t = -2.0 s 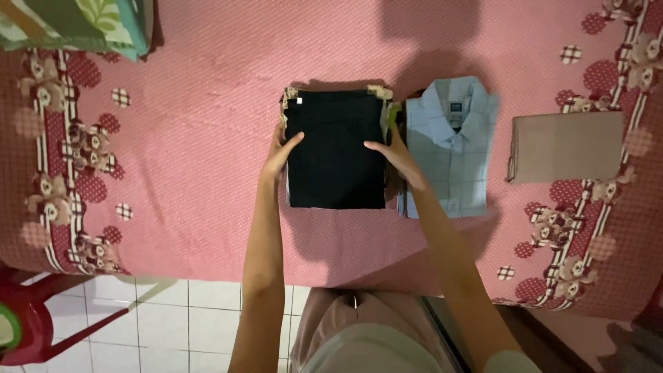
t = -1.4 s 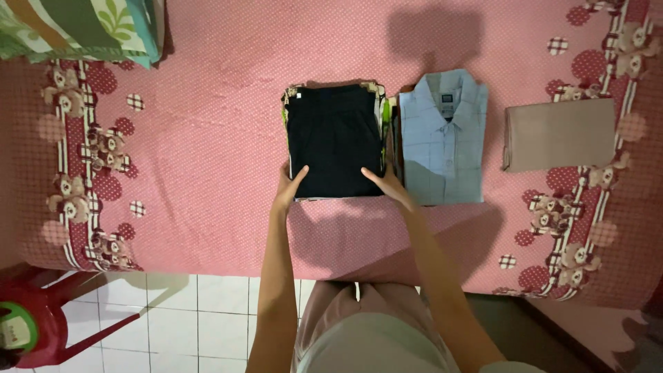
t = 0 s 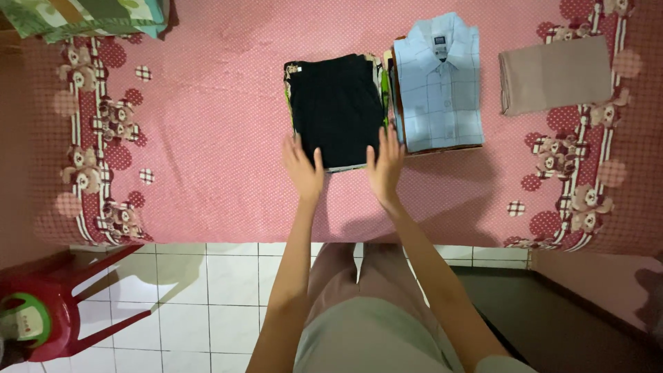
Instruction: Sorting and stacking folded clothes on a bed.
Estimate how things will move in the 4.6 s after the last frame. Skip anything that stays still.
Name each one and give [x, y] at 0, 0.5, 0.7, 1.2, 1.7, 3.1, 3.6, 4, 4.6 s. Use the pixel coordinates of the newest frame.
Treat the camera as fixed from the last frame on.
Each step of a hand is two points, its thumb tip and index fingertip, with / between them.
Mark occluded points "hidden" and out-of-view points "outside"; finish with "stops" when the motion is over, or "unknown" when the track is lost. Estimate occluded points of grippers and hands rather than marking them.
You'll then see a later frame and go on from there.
left hand: [317, 148]/[291, 136] [340, 136]/[328, 115] [337, 136]/[321, 117] [332, 181]/[314, 158] [379, 206]/[358, 185] [493, 179]/[483, 151] [539, 111]/[531, 87] [551, 75]/[544, 52] [509, 74]/[490, 60]
right hand: [369, 145]/[384, 128] [346, 134]/[349, 111] [345, 136]/[350, 113] [387, 160]/[394, 137] [452, 198]/[465, 177] [565, 177]/[583, 158] [581, 112]/[592, 92] [553, 73]/[557, 50] [597, 58]/[620, 38]

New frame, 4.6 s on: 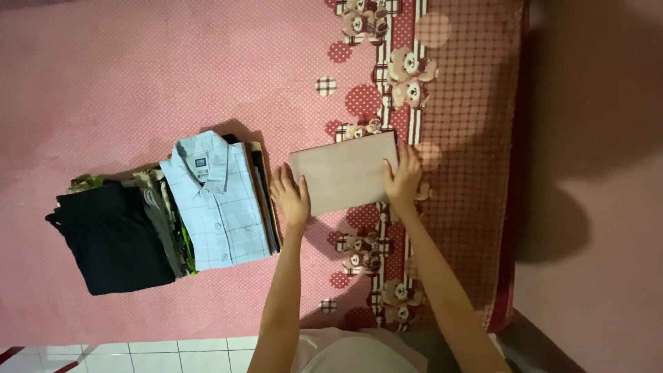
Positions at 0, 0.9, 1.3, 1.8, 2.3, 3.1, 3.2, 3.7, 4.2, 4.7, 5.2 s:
folded beige cloth: [345, 173] [346, 185] [342, 188] [342, 188] [342, 188] [333, 245] [333, 259] [250, 304] [165, 301] [169, 246] [188, 217]
left hand: [302, 178]/[281, 164] [295, 206]/[301, 191] [320, 191]/[305, 171] [318, 183]/[301, 162] [321, 208]/[299, 189] [288, 260]/[289, 242] [281, 264]/[282, 255] [189, 288]/[194, 279] [95, 265]/[103, 262] [123, 191]/[122, 180] [155, 236]/[143, 226]
right hand: [385, 159]/[402, 140] [403, 192]/[397, 187] [368, 177]/[368, 159] [358, 172]/[366, 149] [360, 207]/[377, 181] [382, 243]/[381, 233] [387, 242]/[392, 230] [312, 270]/[316, 260] [240, 275]/[246, 266] [246, 252]/[245, 253] [233, 253]/[242, 253]

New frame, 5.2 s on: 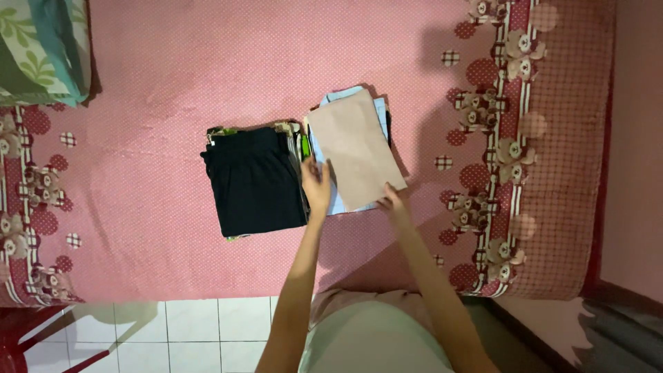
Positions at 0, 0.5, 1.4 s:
folded beige cloth: [355, 149] [346, 147] [353, 165]
left hand: [327, 164]/[312, 157] [332, 173]/[336, 179] [323, 169]/[327, 178]
right hand: [387, 184]/[383, 191] [380, 173]/[389, 146] [378, 171]/[374, 161]

